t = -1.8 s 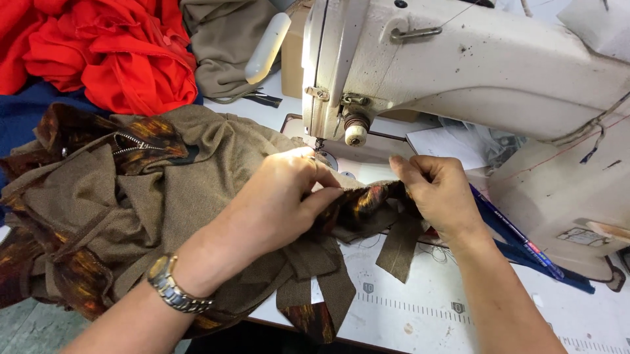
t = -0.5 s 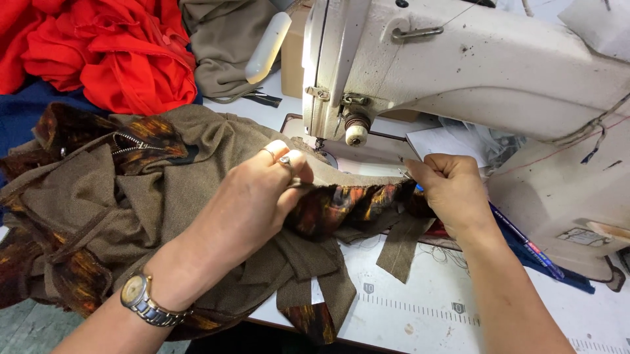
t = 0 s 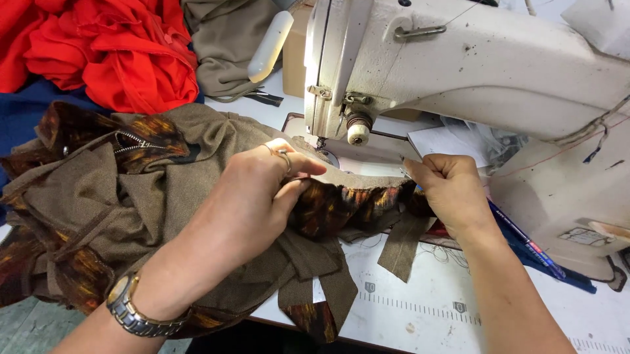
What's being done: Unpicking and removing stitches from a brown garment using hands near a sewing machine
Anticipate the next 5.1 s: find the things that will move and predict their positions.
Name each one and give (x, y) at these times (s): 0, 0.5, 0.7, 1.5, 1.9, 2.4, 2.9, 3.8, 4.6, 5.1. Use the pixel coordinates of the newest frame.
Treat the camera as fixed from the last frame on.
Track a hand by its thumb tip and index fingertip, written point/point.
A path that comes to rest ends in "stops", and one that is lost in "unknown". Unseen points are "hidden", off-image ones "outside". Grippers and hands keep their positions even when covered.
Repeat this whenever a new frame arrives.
brown garment with patterned trim: (192, 205) (193, 205) (194, 205) (204, 204) stops
left hand: (300, 185)/(325, 170) (327, 193)/(327, 192) (321, 192)/(315, 196) (340, 197)/(351, 212) (389, 189)/(374, 194) (328, 193)/(319, 204) (337, 192)/(342, 210) (380, 188)/(373, 188) (366, 192)/(350, 192) (353, 169)/(357, 163)
right hand: (406, 162)/(446, 184) (404, 163)/(436, 191) (406, 163)/(437, 189) (411, 159)/(447, 184) (409, 164)/(429, 191) (403, 168)/(423, 193) (395, 160)/(434, 185) (397, 155)/(414, 191) (369, 178)/(367, 191) (412, 160)/(414, 188)

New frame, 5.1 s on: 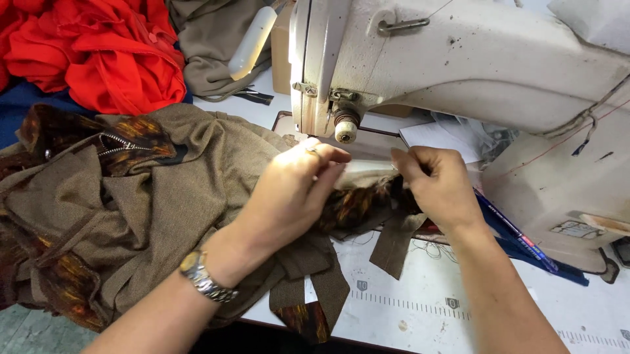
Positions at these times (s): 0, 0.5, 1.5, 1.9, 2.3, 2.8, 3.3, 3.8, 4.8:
brown garment with patterned trim: (193, 206) (184, 205) (175, 198) (177, 201) (179, 203) (181, 206) (180, 205) (175, 200) (189, 204)
left hand: (341, 170)/(346, 163) (300, 189)/(311, 186) (299, 183)/(304, 175) (306, 189)/(308, 184) (314, 185)/(322, 180) (335, 191)/(328, 192) (305, 194)/(300, 199) (281, 193)/(275, 201) (325, 196)/(311, 205)
right hand: (402, 158)/(405, 187) (393, 149)/(422, 184) (391, 152)/(424, 185) (392, 155)/(426, 184) (391, 156)/(425, 183) (391, 158)/(428, 184) (405, 159)/(439, 181) (400, 163)/(435, 181) (392, 159)/(411, 193)

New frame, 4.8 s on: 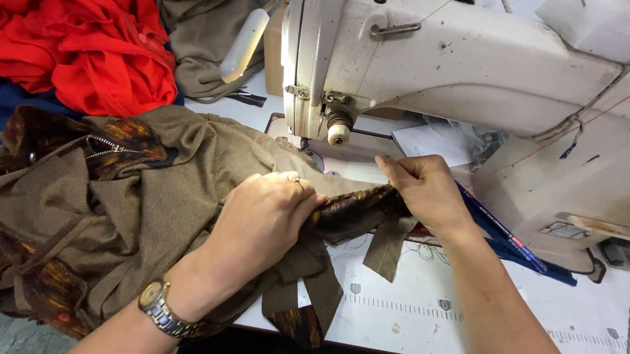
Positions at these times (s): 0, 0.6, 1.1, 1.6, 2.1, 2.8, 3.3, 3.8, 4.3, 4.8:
left hand: (318, 198)/(303, 207) (322, 195)/(323, 196) (355, 198)/(350, 204) (360, 201)/(359, 193) (345, 191)/(349, 190) (349, 192)/(355, 193) (349, 191)/(348, 194) (353, 185)/(339, 196) (353, 186)/(338, 196) (347, 195)/(345, 190)
right hand: (384, 161)/(403, 195) (385, 149)/(425, 184) (390, 156)/(406, 197) (383, 158)/(390, 192) (378, 164)/(382, 181) (365, 170)/(364, 189) (396, 140)/(391, 170) (365, 179)/(354, 181) (426, 146)/(424, 181) (359, 177)/(370, 203)

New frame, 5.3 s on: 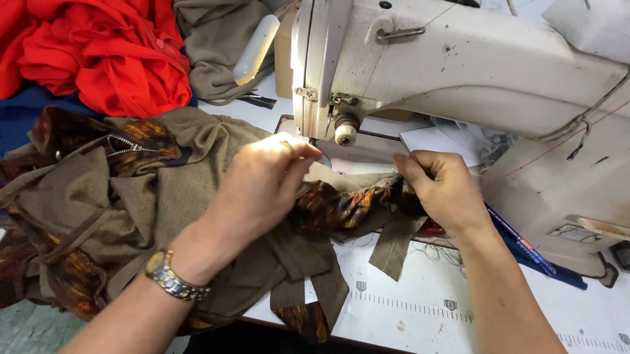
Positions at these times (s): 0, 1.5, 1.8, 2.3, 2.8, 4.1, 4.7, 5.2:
brown garment with patterned trim: (189, 205) (185, 208) (169, 202) (185, 207) (189, 208) (184, 207) (189, 209) (193, 209)
left hand: (310, 166)/(315, 167) (324, 191)/(319, 201) (283, 189)/(278, 196) (328, 177)/(321, 189) (338, 188)/(330, 195) (296, 175)/(304, 177) (370, 207)/(358, 184) (367, 194)/(359, 193)
right hand: (402, 160)/(410, 193) (393, 167)/(409, 197) (408, 164)/(420, 193) (396, 165)/(413, 196) (401, 158)/(413, 197) (397, 154)/(440, 183) (397, 153)/(416, 189) (374, 179)/(386, 192)

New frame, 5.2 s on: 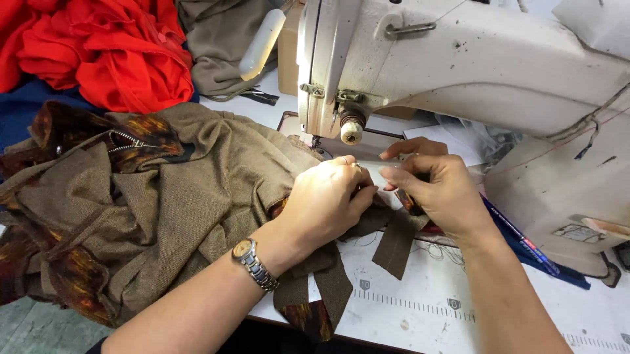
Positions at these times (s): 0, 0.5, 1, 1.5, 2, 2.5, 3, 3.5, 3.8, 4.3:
left hand: (370, 190)/(362, 190) (371, 194)/(364, 193) (367, 185)/(357, 186) (372, 188)/(366, 187) (383, 192)/(384, 179) (365, 192)/(365, 191) (360, 190)/(354, 184) (362, 190)/(357, 184) (359, 196)/(353, 186) (376, 197)/(364, 171)
right hand: (378, 176)/(390, 189) (376, 171)/(391, 189) (378, 169)/(395, 195) (380, 159)/(385, 181) (393, 155)/(386, 177) (413, 146)/(411, 172) (374, 172)/(377, 185) (407, 159)/(408, 185) (395, 157)/(396, 179) (387, 165)/(397, 192)

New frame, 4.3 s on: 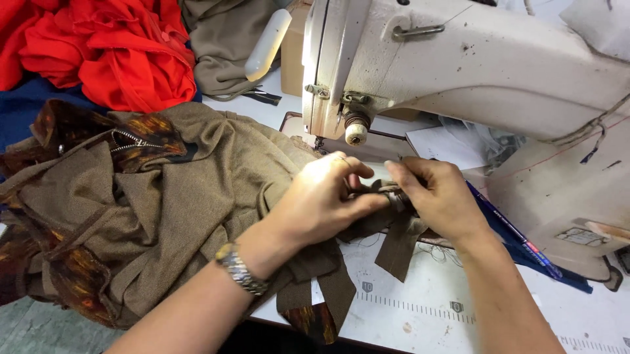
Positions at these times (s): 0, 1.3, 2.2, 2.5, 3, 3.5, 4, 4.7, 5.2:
brown garment with patterned trim: (198, 205) (190, 214) (189, 216) (190, 214) (191, 204) (191, 203) (184, 201) (196, 206) (188, 203)
left hand: (379, 199)/(367, 174) (292, 173)/(306, 171) (268, 184)/(290, 177) (278, 171)/(307, 170) (321, 179)/(325, 183) (327, 189)/(329, 195) (306, 186)/(302, 194) (370, 204)/(357, 207) (303, 187)/(283, 208)
right hand: (390, 167)/(399, 194) (395, 161)/(426, 191) (414, 152)/(441, 185) (409, 153)/(440, 186) (408, 156)/(415, 193) (406, 159)/(416, 194) (408, 161)/(421, 196) (405, 159)/(418, 195) (397, 160)/(432, 190)

